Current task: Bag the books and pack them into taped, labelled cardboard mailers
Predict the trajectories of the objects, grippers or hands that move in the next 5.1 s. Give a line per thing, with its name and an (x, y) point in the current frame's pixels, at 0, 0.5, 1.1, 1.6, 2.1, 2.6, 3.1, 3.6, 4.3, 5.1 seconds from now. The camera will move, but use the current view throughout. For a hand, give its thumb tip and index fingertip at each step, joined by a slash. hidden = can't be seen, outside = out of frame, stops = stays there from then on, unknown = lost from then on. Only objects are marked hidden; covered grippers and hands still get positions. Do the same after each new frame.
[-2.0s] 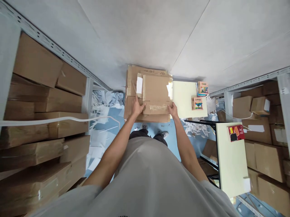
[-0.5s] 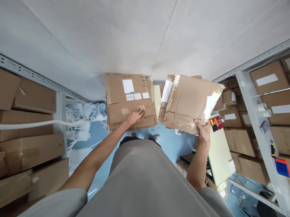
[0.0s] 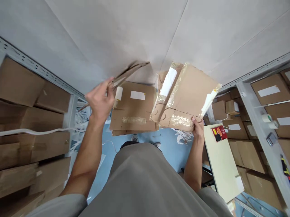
flattened cardboard with torn tape: (186, 98) (150, 95) (120, 93) (120, 93) hidden hidden hidden hidden hidden hidden
cardboard box with white labels: (119, 80) (135, 47) (143, 104) (139, 102) stops
white foam wrapping sheet: hidden (194, 111) (194, 111) (194, 111) (194, 111) (194, 111) hidden hidden (203, 101) (257, 95)
left hand: (114, 86)/(114, 79) (111, 82)/(106, 75) (150, 118)/(158, 112) (175, 127)/(176, 123) (200, 124)/(200, 123) (196, 113)/(195, 113) (187, 112)/(185, 112) (191, 110)/(189, 109) (202, 104)/(198, 106) (257, 105)/(244, 103)

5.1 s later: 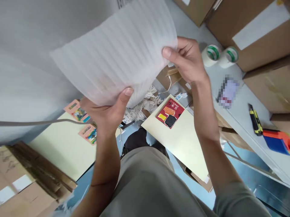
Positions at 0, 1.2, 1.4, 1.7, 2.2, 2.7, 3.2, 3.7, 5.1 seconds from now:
white foam wrapping sheet: (120, 54) (185, 139) (185, 139) (183, 137) (181, 135) (181, 135) (186, 142) (185, 140) (184, 138)
red book: (170, 113) (170, 113) (170, 113) (170, 113) (170, 113) (186, 120) (207, 130) (195, 154) hidden
left hand: (134, 95)/(119, 97) (190, 153)/(191, 147) (174, 130)/(170, 121) (168, 129)/(165, 120) (164, 115)/(165, 110) unknown
right hand: (164, 53)/(161, 56) (196, 159)/(194, 154) (196, 160)/(195, 156) (190, 149)/(187, 148) (169, 128)/(166, 133) (168, 127)/(165, 133) (183, 134)/(177, 134) (200, 162)/(193, 157) (188, 148)/(186, 147)

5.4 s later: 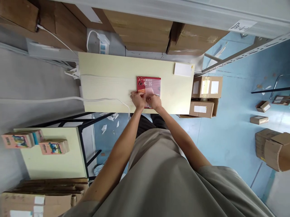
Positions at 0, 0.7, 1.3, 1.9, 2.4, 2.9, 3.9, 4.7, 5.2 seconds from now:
white foam wrapping sheet: (134, 92) (134, 91) (133, 90) (125, 90) (123, 92) (114, 93) (121, 92) (126, 93) (126, 93)
red book: (149, 92) (148, 91) (140, 86) (126, 89) (124, 92) (116, 92) (122, 91) (126, 93) (126, 93)
yellow and black utility knife: outside outside outside outside outside outside (121, 39) (127, 93) (113, 87)
left hand: (146, 93)/(145, 96) (161, 103)/(156, 92) (142, 103)/(139, 92) unknown
right hand: (148, 98)/(147, 99) (152, 84)/(156, 89) (142, 81)/(140, 77) (115, 79)/(113, 74) (122, 87)/(119, 81) (131, 82)/(126, 74) (128, 55)/(124, 38) (122, 97)/(128, 89) (111, 90)/(115, 81)

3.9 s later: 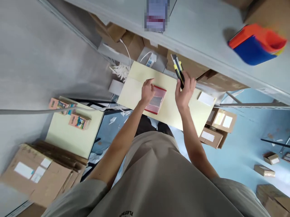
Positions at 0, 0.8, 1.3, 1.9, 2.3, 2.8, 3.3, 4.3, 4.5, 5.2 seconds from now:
white foam wrapping sheet: (154, 99) (154, 100) (154, 100) (154, 100) (154, 100) (154, 100) (154, 100) (154, 100) (154, 100) (164, 106)
red book: (155, 99) (154, 100) (154, 100) (154, 100) (154, 100) (154, 100) (154, 100) (154, 100) (154, 100) (164, 106)
yellow and black utility knife: (179, 71) (154, 100) (145, 91) (145, 91) (143, 93) (139, 103) (143, 115) (209, 22) (214, 30) (214, 30)
left hand: (154, 83)/(155, 78) (146, 96)/(146, 89) (142, 94)/(147, 87) (142, 94)/(147, 87) (142, 94)/(147, 87) (143, 95)/(147, 86) (142, 95)/(144, 85) (172, 78)/(176, 63) (151, 97)/(150, 88) (160, 108)/(160, 104)
right hand: (179, 81)/(180, 70) (151, 103)/(157, 98) (143, 94)/(149, 88) (142, 92)/(149, 88) (141, 94)/(147, 89) (138, 109)/(141, 103) (142, 119)/(144, 114) (204, 38)/(205, 27) (171, 82)/(171, 77) (170, 106)/(171, 109)

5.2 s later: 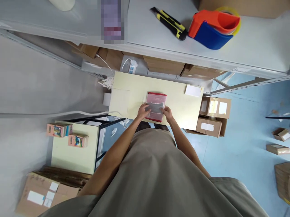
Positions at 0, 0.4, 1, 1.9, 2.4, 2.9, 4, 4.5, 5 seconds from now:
white foam wrapping sheet: (155, 107) (162, 107) (174, 106) (147, 98) (137, 96) (123, 97) (122, 90) (124, 89) (125, 89)
red book: (155, 107) (162, 107) (175, 106) (146, 98) (135, 96) (123, 97) (122, 90) (124, 89) (125, 89)
left hand: (151, 110)/(151, 106) (156, 105)/(152, 102) (171, 109)/(170, 105) (125, 93)/(133, 90) (120, 93)/(122, 85) (123, 103)/(126, 97) (119, 92)/(125, 83) (126, 92)/(127, 82) (117, 101)/(115, 87)
right hand: (159, 106)/(162, 108) (164, 107)/(166, 108) (182, 107)/(180, 104) (157, 99)/(157, 97) (137, 95)/(141, 97) (113, 102)/(120, 97) (123, 88)/(128, 85) (130, 89)/(138, 84) (124, 98)/(129, 90)

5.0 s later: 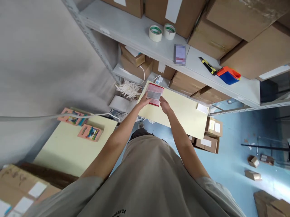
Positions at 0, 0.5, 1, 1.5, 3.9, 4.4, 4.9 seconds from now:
cardboard box with white labels: (23, 193) (23, 193) (23, 193) outside (193, 109) (196, 105) (201, 103)
left hand: (153, 100)/(151, 90) (126, 132)/(115, 124) (74, 181)/(60, 174) outside (179, 98)/(179, 100) (181, 98)/(178, 102) (181, 95)/(178, 99)
right hand: (158, 100)/(159, 95) (135, 125)/(134, 118) (87, 170)/(85, 162) (66, 201)/(69, 197) (198, 119)/(195, 117) unknown

